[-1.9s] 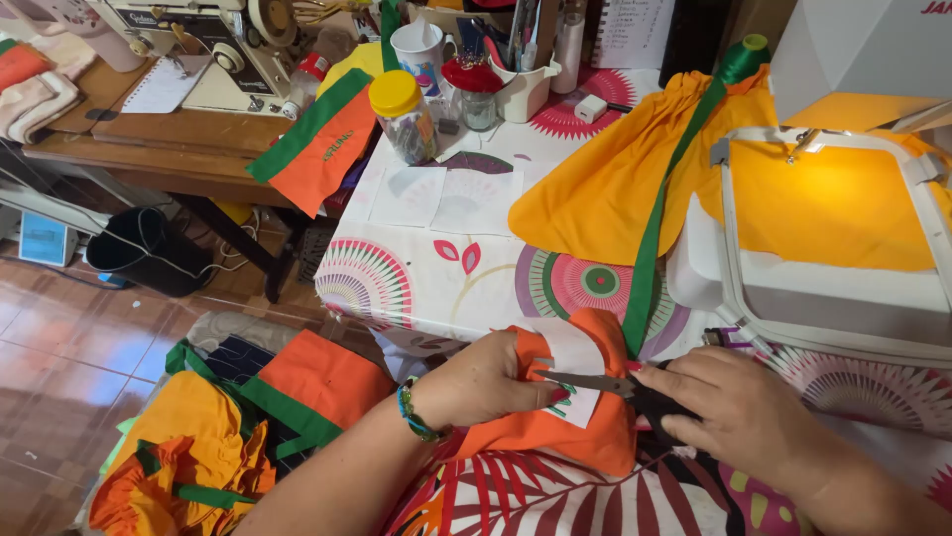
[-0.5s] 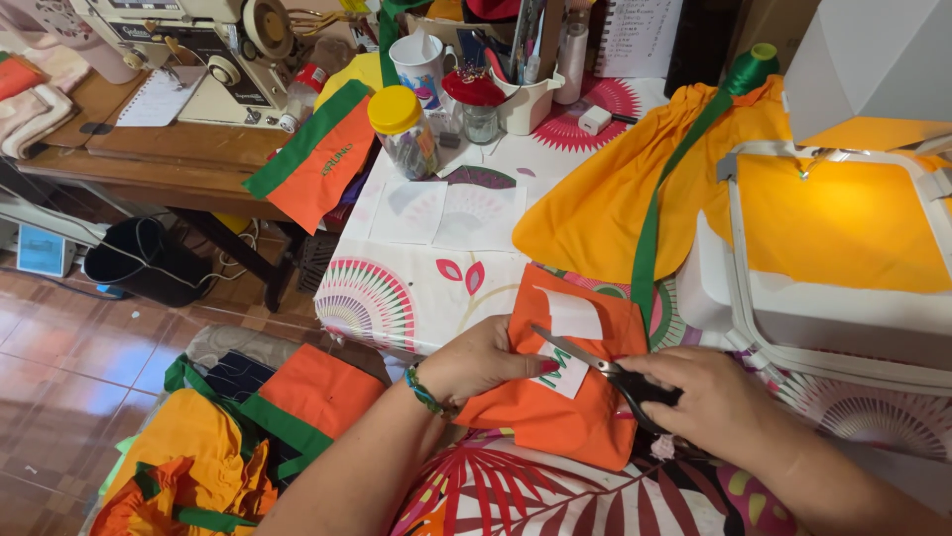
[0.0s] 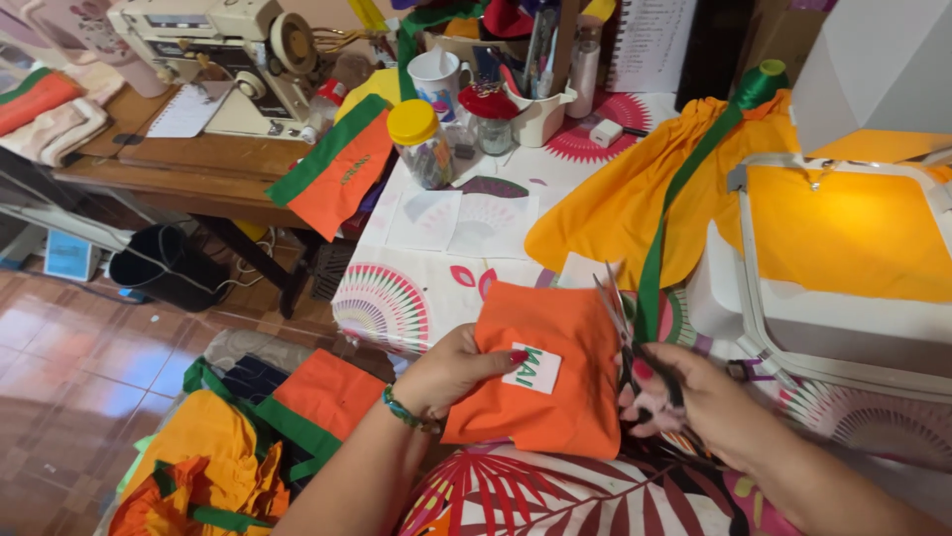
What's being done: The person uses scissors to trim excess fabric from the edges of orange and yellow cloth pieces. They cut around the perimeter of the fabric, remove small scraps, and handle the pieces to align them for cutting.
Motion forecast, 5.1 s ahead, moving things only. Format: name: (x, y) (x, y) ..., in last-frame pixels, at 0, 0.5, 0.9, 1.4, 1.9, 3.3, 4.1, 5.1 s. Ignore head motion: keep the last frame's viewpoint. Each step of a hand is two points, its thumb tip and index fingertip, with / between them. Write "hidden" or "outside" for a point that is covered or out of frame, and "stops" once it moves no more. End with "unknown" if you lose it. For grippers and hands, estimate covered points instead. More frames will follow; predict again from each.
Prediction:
orange cloth with green band, embroidered IAN: (535, 369) (503, 360) (538, 373) (549, 373) (552, 376) (521, 479) (537, 385) (553, 402)
black-handled scissors: (632, 345) (610, 392) (606, 383) (601, 386) (603, 389) (635, 433) (692, 338) (654, 343)
large white backing scrap: (583, 272) (492, 256) stops
small white backing strip: hidden hidden (555, 337) (567, 345) (568, 351) (588, 291) stops
left hand: (522, 355)/(532, 354) (474, 337)/(476, 357) (522, 360)/(538, 333) (536, 365)/(548, 336) (530, 362)/(544, 334) (596, 492)/(584, 468) (392, 364)/(452, 358) (534, 400)/(544, 362)
right hand: (636, 378)/(621, 362) (643, 440)/(626, 384) (633, 431)/(626, 372) (629, 431)/(619, 378) (628, 426)/(618, 380) (624, 489)/(628, 412) (643, 381)/(668, 340) (614, 388)/(637, 356)

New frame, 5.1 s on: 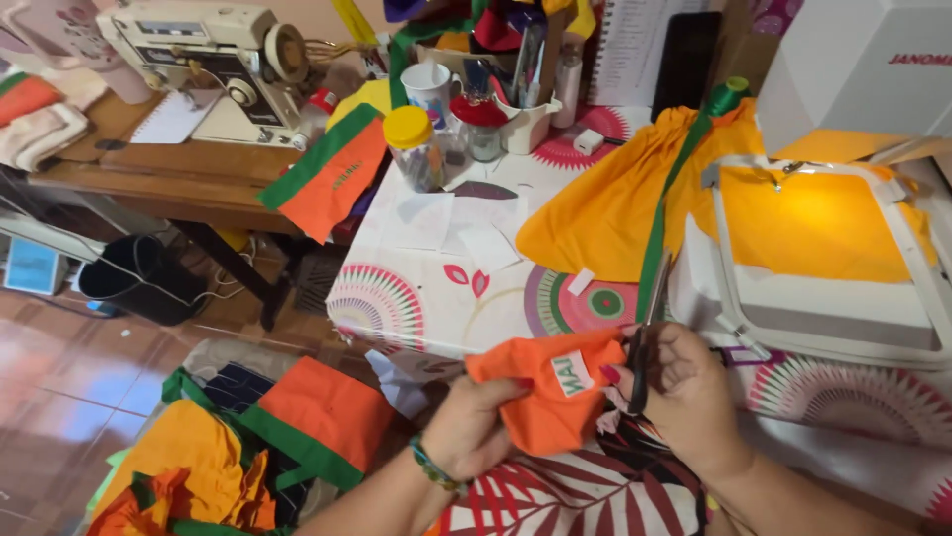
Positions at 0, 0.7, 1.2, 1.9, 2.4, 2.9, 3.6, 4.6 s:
orange cloth with green band, embroidered IAN: (550, 390) (545, 375) (544, 380) (527, 363) (531, 368) (529, 369) (537, 372) (523, 362)
black-handled scissors: (646, 331) (638, 389) (625, 357) (603, 378) (590, 377) (590, 380) (587, 375) (605, 381)
left hand: (532, 388)/(541, 353) (492, 339)/(529, 321) (528, 365)/(535, 325) (509, 348)/(512, 321) (517, 353)/(522, 324) (518, 353)/(535, 321) (533, 357)/(560, 327) (507, 347)/(502, 317)
right hand: (609, 375)/(630, 344) (613, 402)/(641, 368) (629, 388)/(634, 340) (634, 414)/(622, 367) (615, 413)/(607, 372) (617, 412)/(612, 380) (614, 410)/(603, 375) (609, 410)/(608, 391)

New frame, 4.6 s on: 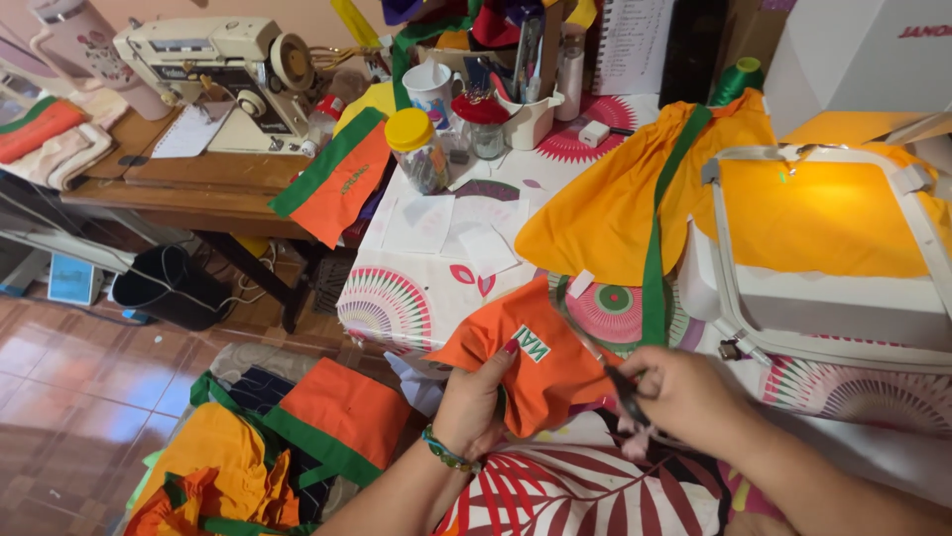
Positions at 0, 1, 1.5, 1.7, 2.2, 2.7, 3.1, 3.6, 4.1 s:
orange cloth with green band, embroidered IAN: (528, 357) (488, 346) (471, 341) (500, 348) (500, 330) (526, 383) (631, 352) (594, 329) (572, 329)
black-handled scissors: (613, 375) outside outside hidden hidden hidden hidden outside outside
right hand: (617, 404)/(616, 385) outside outside unknown

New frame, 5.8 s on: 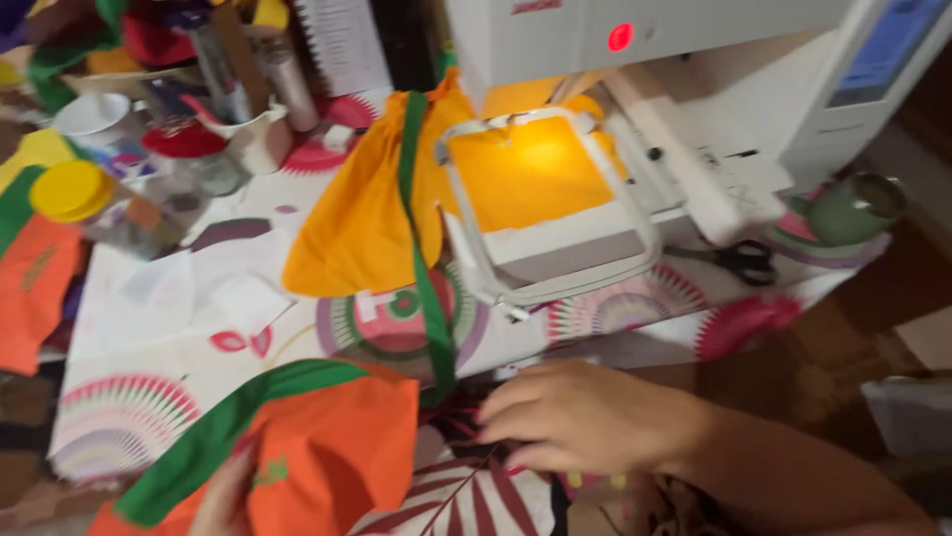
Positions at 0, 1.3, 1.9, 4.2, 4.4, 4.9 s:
orange cloth with green band, embroidered IAN: (290, 454) (341, 396) (317, 412) (254, 424) (250, 406) (255, 409)
black-handled scissors: (721, 258) hidden hidden (503, 390) (388, 427) (374, 413)
left hand: (255, 436)/(282, 406) (364, 453)/(327, 409) (318, 448)/(343, 419) (270, 464)/(248, 431) (267, 455)/(240, 418) (274, 444)/(225, 409)
right hand: (506, 448)/(484, 422) (354, 432)/(372, 427) (377, 415)/(379, 424) (557, 409)/(522, 363) (447, 436)/(417, 386) (431, 429)/(407, 379)

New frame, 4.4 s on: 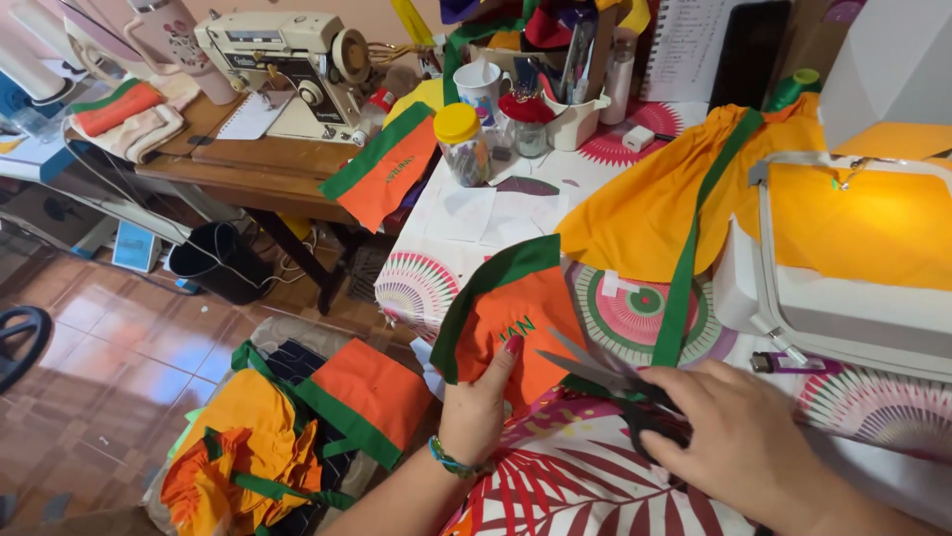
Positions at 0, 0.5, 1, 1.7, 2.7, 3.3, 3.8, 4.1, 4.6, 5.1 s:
orange cloth with green band, embroidered IAN: (509, 317) (523, 318) (524, 322) (524, 322) (561, 381) (573, 389) (578, 396) (580, 395) (576, 391) (444, 295)
black-handled scissors: (625, 387) (613, 370) (612, 370) (610, 373) (641, 408) (623, 406) (620, 411) (628, 411) (628, 410) (652, 377)
left hand: (504, 358)/(499, 321) (528, 350)/(500, 308) (527, 346)/(525, 320) (523, 351)/(521, 329) (528, 362)/(554, 332) (560, 377)/(578, 369) (576, 381)/(564, 384) (579, 379)/(562, 383) (574, 372)/(574, 374) (431, 335)/(449, 323)
right hand: (653, 431)/(646, 373) (637, 417)/(637, 363) (641, 416)/(641, 369) (643, 420)/(642, 374) (699, 452)/(671, 394) (679, 445)/(650, 392) (676, 447)/(643, 396) (680, 451)/(643, 401) (682, 445)/(648, 403) (677, 433)/(660, 385)

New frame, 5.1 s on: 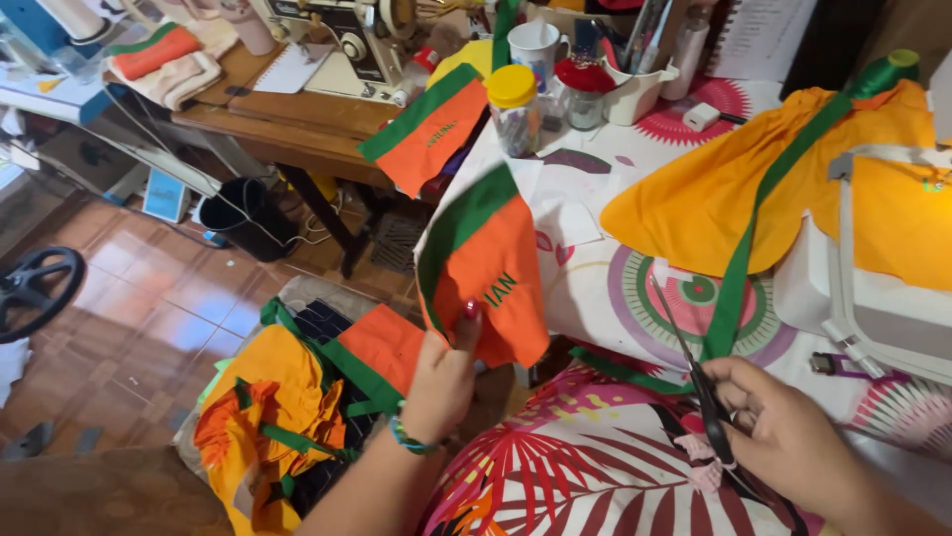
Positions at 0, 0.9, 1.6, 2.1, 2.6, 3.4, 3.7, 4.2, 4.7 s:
orange cloth with green band, embroidered IAN: (483, 271) (551, 313) (552, 320) (517, 299) (436, 293) (539, 328) (530, 306) (483, 277) (477, 278)
black-handled scissors: (696, 372) (618, 401) (606, 407) (678, 409) (605, 260) stops
purple lighter: (840, 365) (840, 365) (840, 365) (840, 365) (840, 376) (839, 390) (752, 436) (557, 360) (551, 341)
left hand: (469, 310)/(485, 299) (533, 340)/(543, 297) (533, 342)/(550, 308) (493, 331)/(486, 294) (418, 313)/(421, 301) (530, 348)/(530, 312) (511, 339)/(518, 309) (505, 348)/(509, 356) (501, 347)/(503, 355)
right hand: (708, 430)/(694, 381) (653, 450)/(612, 421) (637, 456)/(607, 422) (696, 445)/(681, 399) (603, 297)/(615, 274) (853, 417)/(832, 363) (770, 451)/(730, 422) (548, 332)/(542, 359) (553, 345)/(530, 335)

